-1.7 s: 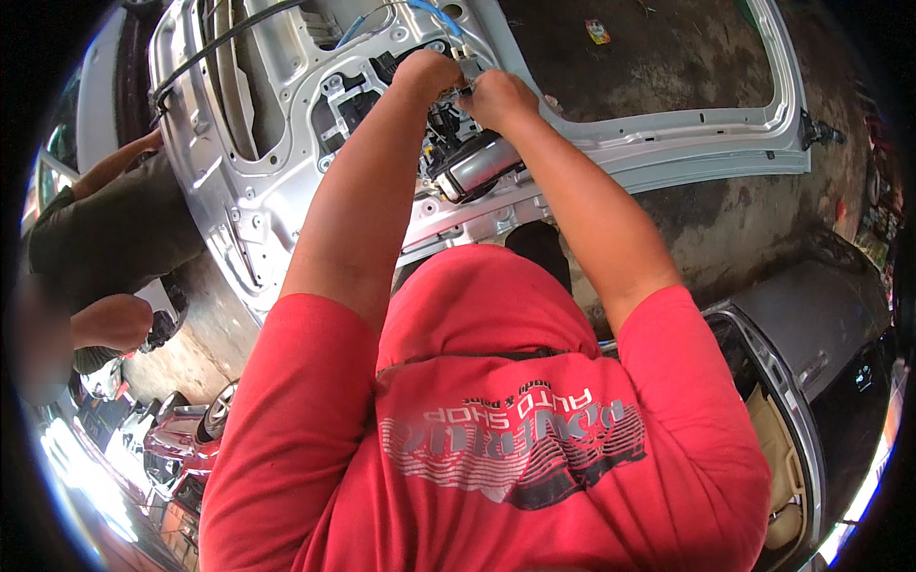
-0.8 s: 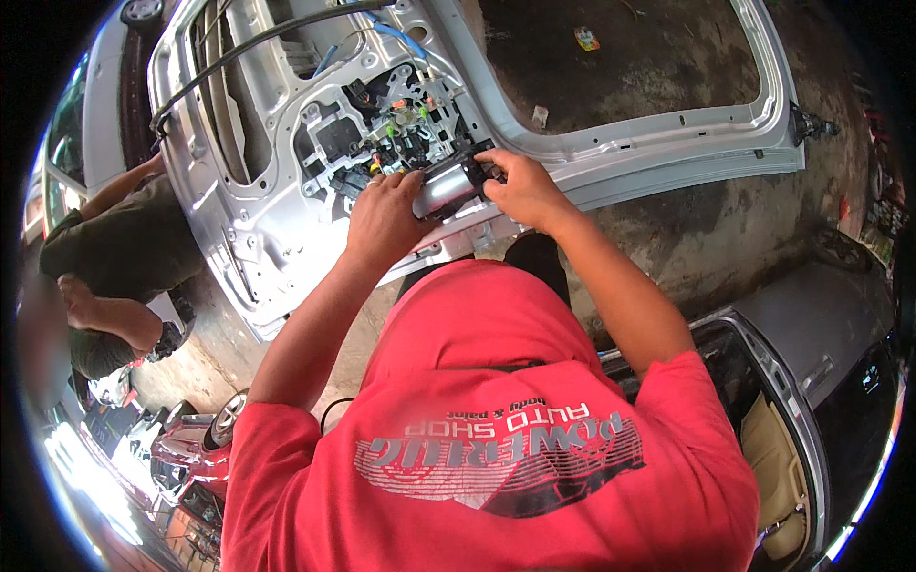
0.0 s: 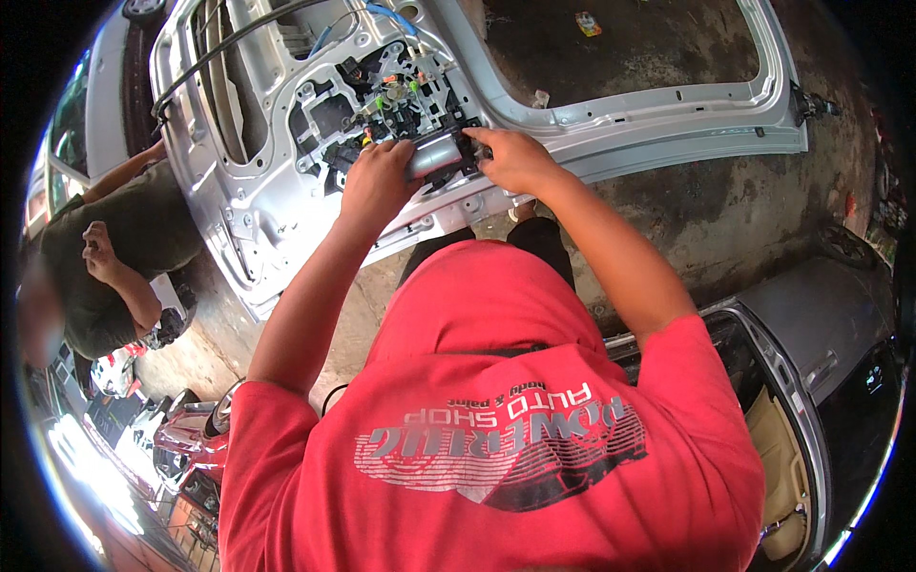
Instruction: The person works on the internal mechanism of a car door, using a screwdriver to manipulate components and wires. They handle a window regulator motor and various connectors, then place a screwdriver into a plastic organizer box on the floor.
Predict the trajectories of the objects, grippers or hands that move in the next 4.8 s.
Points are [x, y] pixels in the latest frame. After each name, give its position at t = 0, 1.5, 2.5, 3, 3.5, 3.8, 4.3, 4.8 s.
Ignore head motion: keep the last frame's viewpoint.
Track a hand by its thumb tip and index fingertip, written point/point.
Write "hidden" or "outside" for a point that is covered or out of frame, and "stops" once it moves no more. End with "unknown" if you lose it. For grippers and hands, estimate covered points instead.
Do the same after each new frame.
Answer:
door latch mechanism with silver handle: [434, 152] [422, 121] [434, 127] [435, 133] [430, 128] [432, 127] [431, 132] [440, 137]
left hand: [419, 181]/[407, 156] [411, 166]/[385, 136] [415, 171]/[403, 137] [411, 171]/[400, 141] [407, 171]/[397, 136] [408, 169]/[398, 134] [408, 174]/[399, 136] [412, 176]/[404, 145]
right hand: [483, 163]/[468, 131] [404, 218]/[421, 175] [433, 169]/[432, 180] [445, 175]/[462, 164] [426, 186]/[451, 171] [410, 190]/[440, 173] [413, 191]/[450, 173] [430, 191]/[464, 169]

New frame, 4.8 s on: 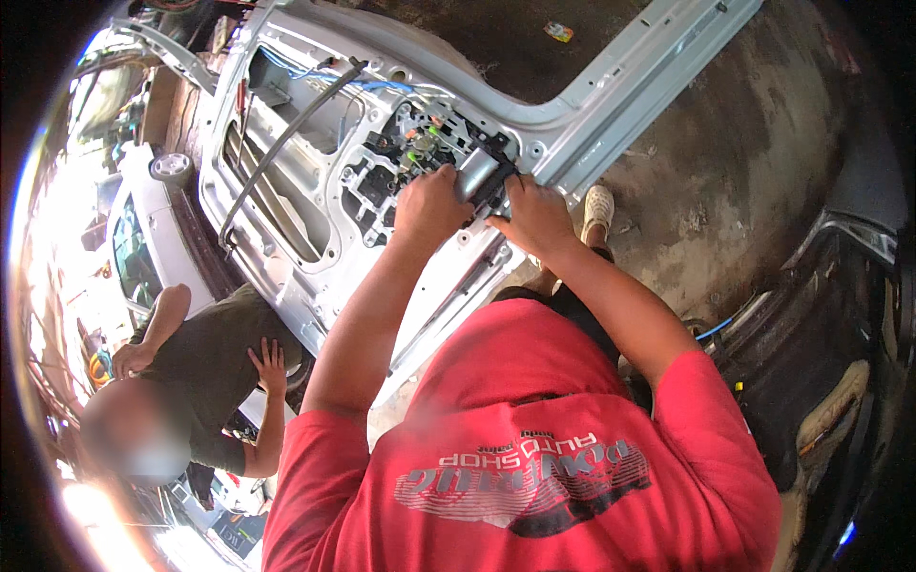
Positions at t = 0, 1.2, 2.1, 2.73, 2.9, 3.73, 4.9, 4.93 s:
door latch mechanism with silver handle: [478, 169] [475, 169] [475, 177] [482, 183] [478, 184] [468, 186] stops
stubby dark screwdriver: hidden hidden [531, 186] hidden hidden [505, 194] [478, 222] [478, 221]
left hand: [468, 210]/[449, 186] [467, 209]/[448, 184] [427, 223]/[413, 208] [481, 222]/[488, 231] [478, 227]/[482, 229] [482, 251]/[487, 245] [459, 262]/[470, 280] [456, 265]/[468, 283]
right hand: [492, 220]/[513, 188] [496, 225]/[516, 205] [521, 198]/[536, 165] [507, 184]/[475, 154] [508, 177]/[470, 147] [507, 217]/[481, 198] [479, 239]/[465, 223] [478, 238]/[465, 223]

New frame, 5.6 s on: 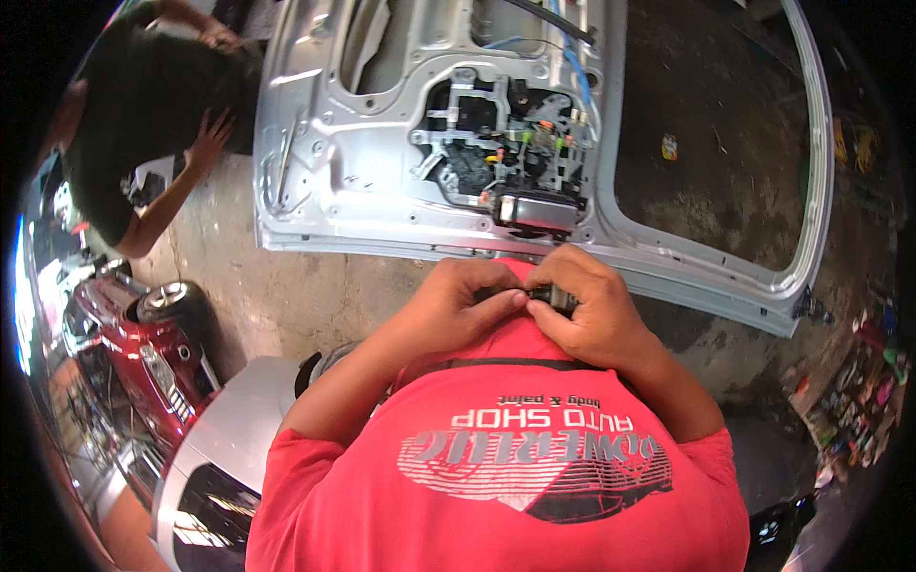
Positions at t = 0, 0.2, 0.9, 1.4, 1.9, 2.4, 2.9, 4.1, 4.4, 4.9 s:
door latch mechanism with silver handle: [540, 209] [540, 209] [540, 209] [540, 209] [531, 195] [526, 194] [532, 198] [547, 208] [551, 209] [537, 207]
stubby dark screwdriver: [555, 297] [545, 294] [532, 304] [567, 304] [628, 319] [632, 315] [628, 308] [615, 290] [602, 283] [597, 274]
thin metal screwdriver bit: hidden hidden hidden [539, 296] [621, 307] [629, 302] [622, 296] [600, 276] [589, 269] [578, 261]
left hand: [518, 300]/[513, 299] [505, 298]/[501, 300] [496, 299]/[490, 304] [533, 296]/[524, 284] [514, 217]/[522, 191] [507, 211]/[510, 190] [522, 219]/[534, 180] [545, 235]/[551, 190] [561, 198]/[552, 173] [399, 230]/[412, 205]
right hand: [537, 306]/[534, 282] [527, 303]/[524, 282] [522, 312]/[524, 297] [559, 311]/[561, 297] [622, 318]/[625, 310] [630, 315]/[629, 308] [624, 306]/[625, 299] [606, 292]/[608, 279] [598, 289]/[598, 270] [588, 282]/[589, 259]

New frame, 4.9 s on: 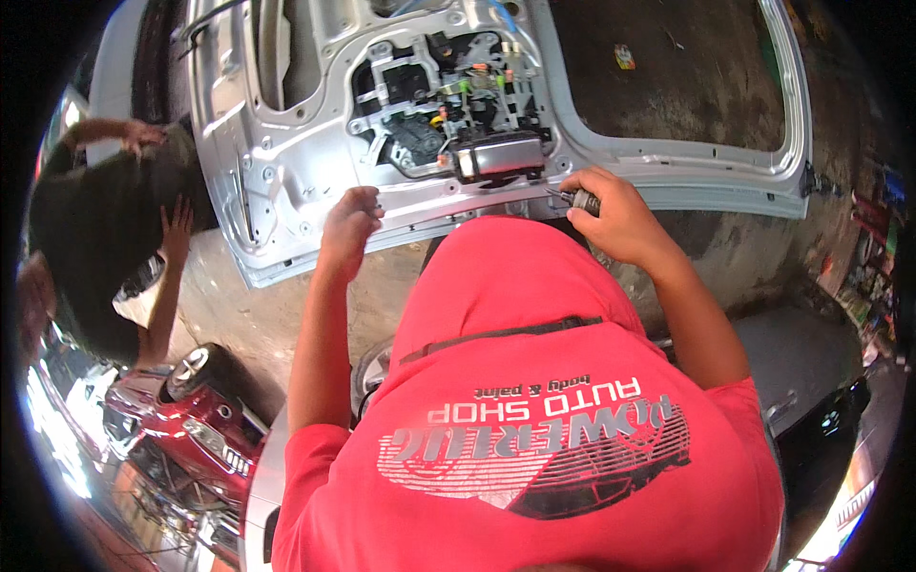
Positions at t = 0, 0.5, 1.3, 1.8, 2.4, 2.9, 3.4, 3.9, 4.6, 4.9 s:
stubby dark screwdriver: [584, 202] [464, 220] [494, 205] [542, 169] [578, 143] [544, 143] stops
thin metal screwdriver bit: [560, 194] [433, 224] hidden hidden hidden hidden hidden hidden hidden hidden
left hand: [370, 222]/[375, 194] [395, 234]/[407, 227] [389, 217]/[400, 216] [511, 212]/[498, 196] [517, 186]/[513, 136] [511, 179]/[510, 137] [510, 178]/[512, 136] [508, 178]/[510, 134] [504, 179]/[507, 133] [500, 179]/[507, 133]
right hand: [577, 213]/[570, 188] [457, 238]/[448, 213] [482, 222]/[479, 201] [520, 212]/[508, 207] [567, 148]/[560, 140] [541, 149]/[546, 137] [541, 144]/[546, 135] [542, 143]/[548, 136] [536, 140]/[545, 135] [535, 139]/[544, 133]

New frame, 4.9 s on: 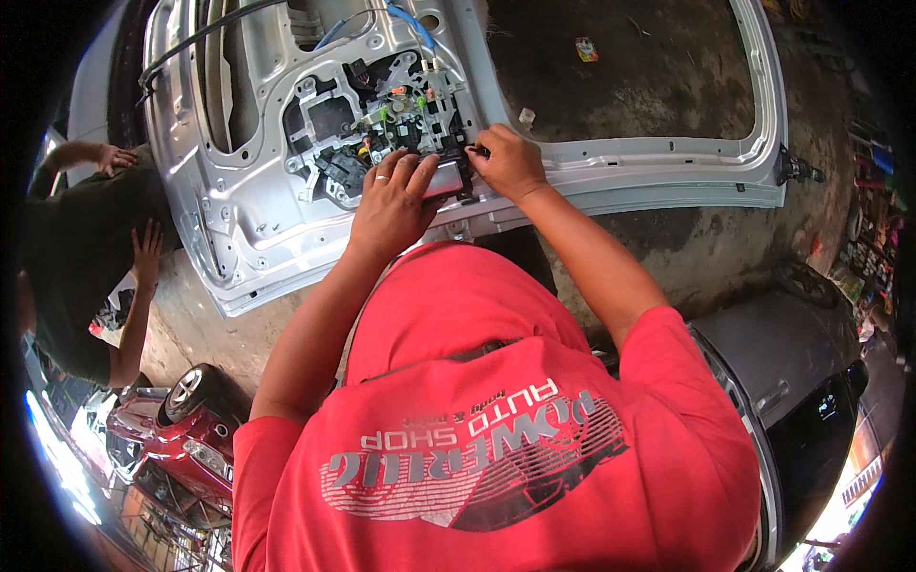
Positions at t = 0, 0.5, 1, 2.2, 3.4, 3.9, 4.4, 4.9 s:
door latch mechanism with silver handle: [444, 174] [444, 175] [453, 174] [419, 176] stops
stubby dark screwdriver: [481, 152] [478, 155] [493, 144] hidden [425, 219] [389, 239] [407, 242] [403, 212]
thin metal screwdriver bit: hidden hidden hidden hidden [379, 205] [360, 225] [362, 216] hidden
left hand: [433, 203]/[433, 155] [438, 202]/[436, 158] [446, 197]/[445, 157] [286, 215]/[282, 216] [339, 188]/[352, 191] [331, 206]/[339, 216] [334, 202]/[343, 210] [340, 204]/[352, 197]
right hand: [471, 154]/[480, 147] [471, 154]/[479, 146] [482, 145]/[494, 140] [468, 144]/[475, 143] [408, 239]/[385, 199] [382, 247]/[352, 221] [374, 225]/[368, 218] [381, 233]/[371, 207]

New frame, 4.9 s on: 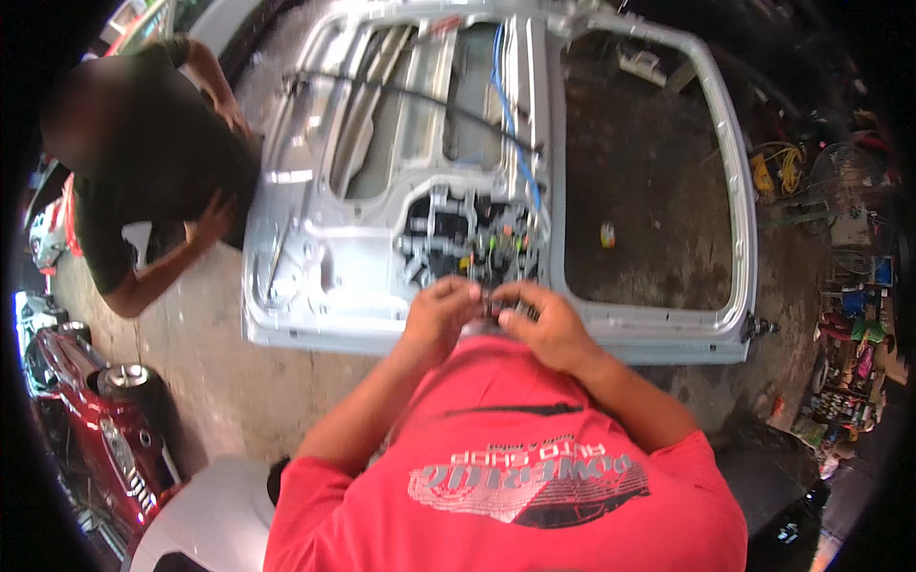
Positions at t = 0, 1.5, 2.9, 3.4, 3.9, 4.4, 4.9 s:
stubby dark screwdriver: [524, 309] [339, 430] [154, 236] [166, 133] [201, 90] [245, 48] [297, 10]
thin metal screwdriver bit: hidden [322, 440] hidden [164, 129] [219, 45] outside hidden
left hand: [473, 288]/[475, 288] [316, 453]/[323, 457] [123, 252]/[124, 257] [161, 137]/[169, 129] [214, 45]/[225, 37] outside outside
right hand: [506, 317]/[498, 299] [340, 444]/[341, 440] [148, 235]/[155, 235] [159, 135]/[164, 134] [211, 45]/[218, 44] [273, 2]/[278, 5] [305, 5]/[307, 7]

